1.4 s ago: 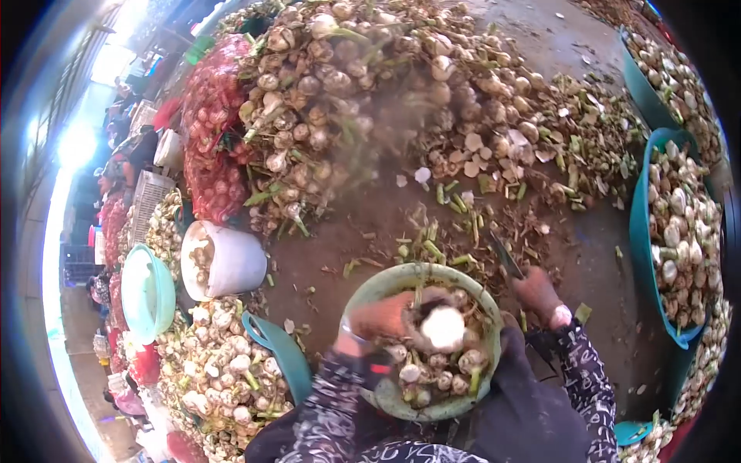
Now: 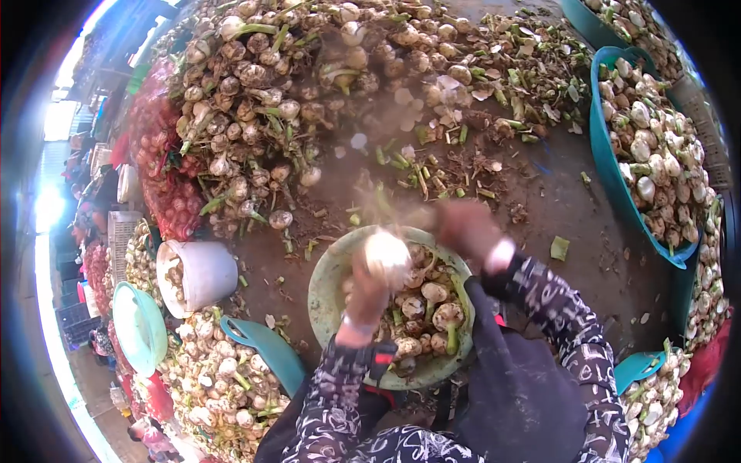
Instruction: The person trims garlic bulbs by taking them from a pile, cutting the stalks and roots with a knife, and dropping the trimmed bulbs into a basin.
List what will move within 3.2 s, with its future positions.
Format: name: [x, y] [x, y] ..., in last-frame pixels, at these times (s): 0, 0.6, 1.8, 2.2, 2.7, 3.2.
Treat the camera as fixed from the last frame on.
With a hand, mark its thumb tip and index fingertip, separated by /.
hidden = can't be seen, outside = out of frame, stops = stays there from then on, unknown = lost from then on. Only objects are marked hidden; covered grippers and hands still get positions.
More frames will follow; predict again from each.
knife: [419, 218] [470, 152] [358, 236] [401, 251] [426, 221] [449, 192]
garlic bulb with green stalk: [386, 255] [347, 240] hidden hidden hidden hidden
garlic bulb with green stalk: hidden hidden [349, 219] [381, 246] [407, 266] [365, 238]
left hand: [398, 260]/[396, 238] [338, 237]/[350, 223] [374, 235]/[352, 203] [393, 249]/[388, 233] [427, 290]/[418, 243] [337, 233]/[358, 217]
right hand: [447, 224]/[453, 209] [459, 190]/[460, 187] [397, 244]/[405, 228] [421, 256]/[423, 224] [501, 201]/[506, 201] [462, 213]/[464, 204]

